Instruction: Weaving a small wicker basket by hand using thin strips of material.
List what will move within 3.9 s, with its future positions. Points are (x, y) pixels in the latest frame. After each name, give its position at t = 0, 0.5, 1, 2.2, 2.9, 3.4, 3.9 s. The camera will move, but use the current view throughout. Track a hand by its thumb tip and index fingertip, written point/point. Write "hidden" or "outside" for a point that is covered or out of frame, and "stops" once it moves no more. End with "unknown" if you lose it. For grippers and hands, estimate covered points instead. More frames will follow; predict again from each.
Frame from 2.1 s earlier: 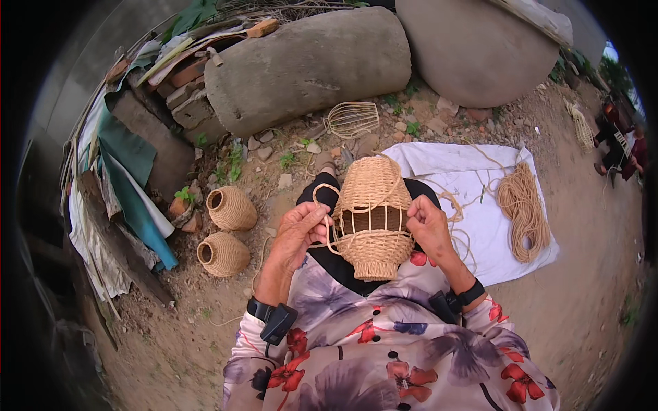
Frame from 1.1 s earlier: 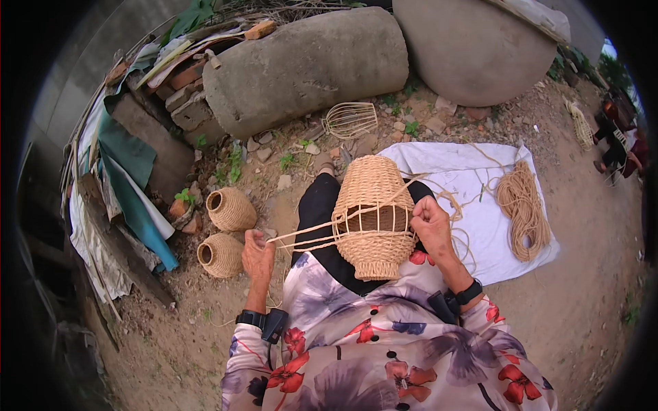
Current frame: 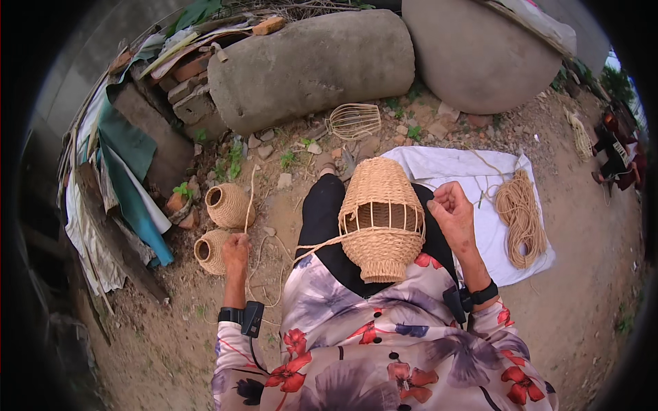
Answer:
tan weaving strand: (250, 221) (356, 201) (349, 218) (330, 220) (352, 234) (296, 245) (307, 228)
left hand: (262, 251)/(264, 251) (355, 229)/(353, 228) (343, 220)/(336, 210) (318, 223)/(309, 216) (340, 241)/(339, 234) (257, 255)/(255, 260) (283, 214)/(281, 211)
right hand: (426, 205)/(432, 200) (390, 219)/(391, 210) (416, 221)/(419, 218) (421, 223)/(424, 222) stops

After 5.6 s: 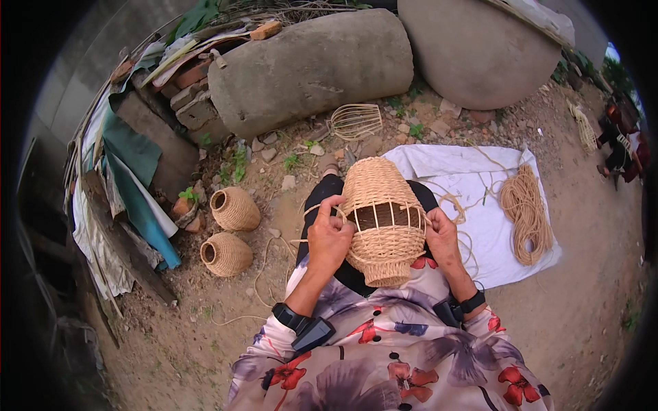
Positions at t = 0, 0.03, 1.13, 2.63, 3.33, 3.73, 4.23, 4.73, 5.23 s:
tan weaving strand: (319, 208) (319, 208) (352, 219) (364, 222) (296, 222) (309, 214) (253, 217) (348, 220) (348, 210)
left hand: (353, 223)/(341, 203) (353, 223)/(340, 203) (345, 224)/(345, 223) (355, 219)/(355, 218) (284, 249)/(278, 246) (298, 228)/(295, 218) (253, 225)/(253, 227) (345, 225)/(339, 222) (344, 218)/(335, 215)
right hand: (424, 223)/(425, 225) (424, 223)/(425, 225) (411, 216)/(416, 212) unknown

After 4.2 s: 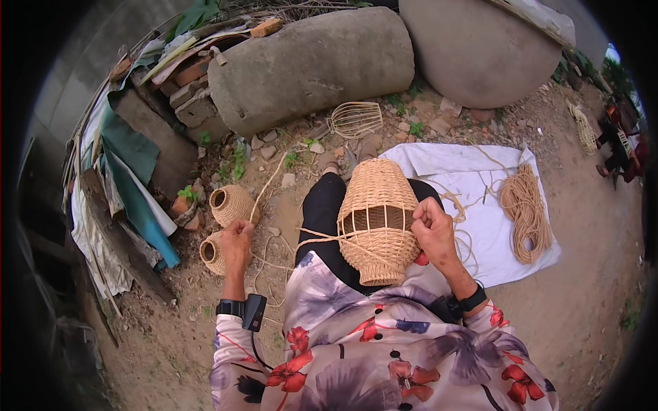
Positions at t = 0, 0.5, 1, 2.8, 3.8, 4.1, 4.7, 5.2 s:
tan weaving strand: (254, 214) (352, 217) (351, 207) (290, 225) (334, 231) (334, 232) (340, 203) (329, 220)
left hand: (254, 222)/(254, 224) (349, 222)/(343, 219) (347, 216)/(338, 212) (251, 221)/(251, 215) (327, 228)/(326, 233) (328, 227)/(331, 238) (347, 223)/(337, 213) (322, 229)/(314, 215)

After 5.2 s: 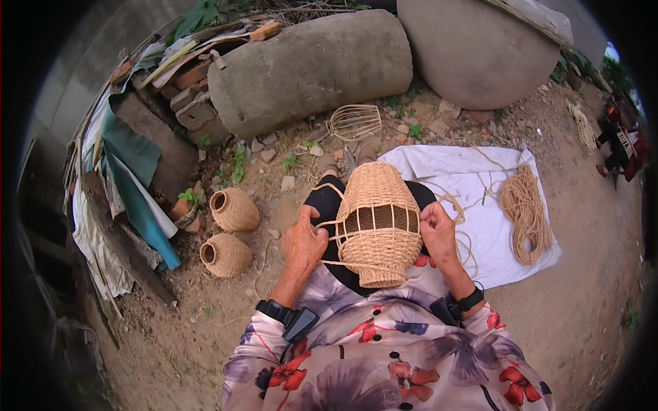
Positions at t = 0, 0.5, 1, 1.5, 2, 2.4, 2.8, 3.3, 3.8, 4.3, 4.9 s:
partly woven wicker basket: (378, 223) (378, 223) (376, 223) (375, 206) (370, 224) stops
tan weaving strand: (325, 223) (280, 287) (345, 270) (340, 286) (305, 238) (342, 217) (356, 220) (354, 216) (332, 218) (355, 231) (303, 232)
left hand: (318, 232)/(310, 219) (239, 299)/(234, 294) (350, 274)/(347, 264) (325, 285)/(328, 281) (297, 257)/(299, 250) (341, 226)/(345, 225) (358, 225)/(353, 227) (353, 230)/(343, 214) (311, 224)/(312, 227) (345, 223)/(345, 219) (275, 242)/(268, 238)
right hand: (421, 221)/(423, 220) (413, 196)/(417, 191) (365, 211)/(365, 206) (414, 194)/(412, 191) (398, 215)/(396, 215) (394, 221)/(392, 221) (387, 223)/(386, 223) (386, 223)/(386, 222) (396, 223)/(396, 223) stops

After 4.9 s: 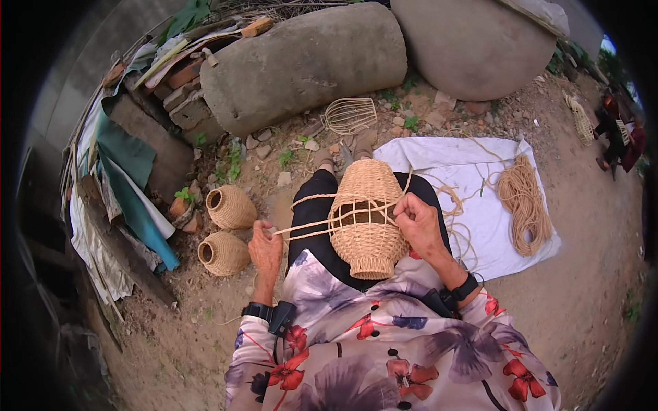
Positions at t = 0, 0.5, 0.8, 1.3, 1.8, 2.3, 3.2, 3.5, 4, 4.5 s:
tan weaving strand: (303, 226) (286, 249) (327, 221) (334, 213) (328, 213) (331, 222) (316, 230) (333, 212) (351, 217) (284, 263)
left hand: (275, 236)/(268, 232) (245, 284)/(244, 281) (315, 215)/(327, 224) (337, 219)/(328, 211) (342, 222)/(329, 205) (323, 225)/(314, 208) (298, 217)/(302, 220) (340, 207)/(339, 204) (342, 216)/(331, 206) (298, 235)/(295, 234)
right hand: (402, 215)/(401, 214) (416, 212)/(416, 212) (415, 218)/(416, 217) (413, 220)/(413, 219) (414, 221)/(414, 220) (419, 209)/(421, 207) (405, 210)/(406, 207) (403, 211)/(404, 209) (404, 212)/(405, 211) (411, 211)/(412, 209)

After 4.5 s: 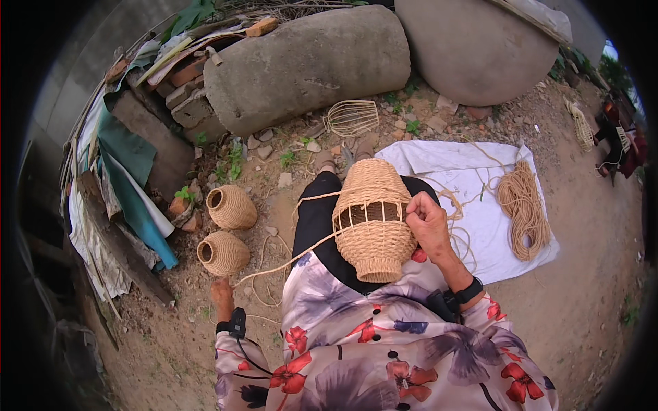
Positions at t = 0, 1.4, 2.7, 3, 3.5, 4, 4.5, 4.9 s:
partly woven wicker basket: (374, 220) (376, 219) (367, 222) (371, 220) (366, 217) stops
tan weaving strand: (283, 265) (332, 206) (359, 215) (317, 232) (370, 226) (319, 217) (299, 232) (291, 232)
left hand: (298, 238)/(294, 236) (344, 224)/(337, 231) (347, 228)/(348, 229) (298, 224)/(308, 222) (344, 227)/(347, 222) (290, 226)/(291, 211) (283, 233)/(285, 234) (282, 231)/(283, 233)
right hand: (411, 215)/(412, 213) (415, 223)/(416, 222) (397, 215)/(396, 212) (405, 217)/(404, 214) (400, 224)/(404, 223) (405, 215)/(408, 213) (400, 199)/(403, 194) (372, 202)/(375, 195)

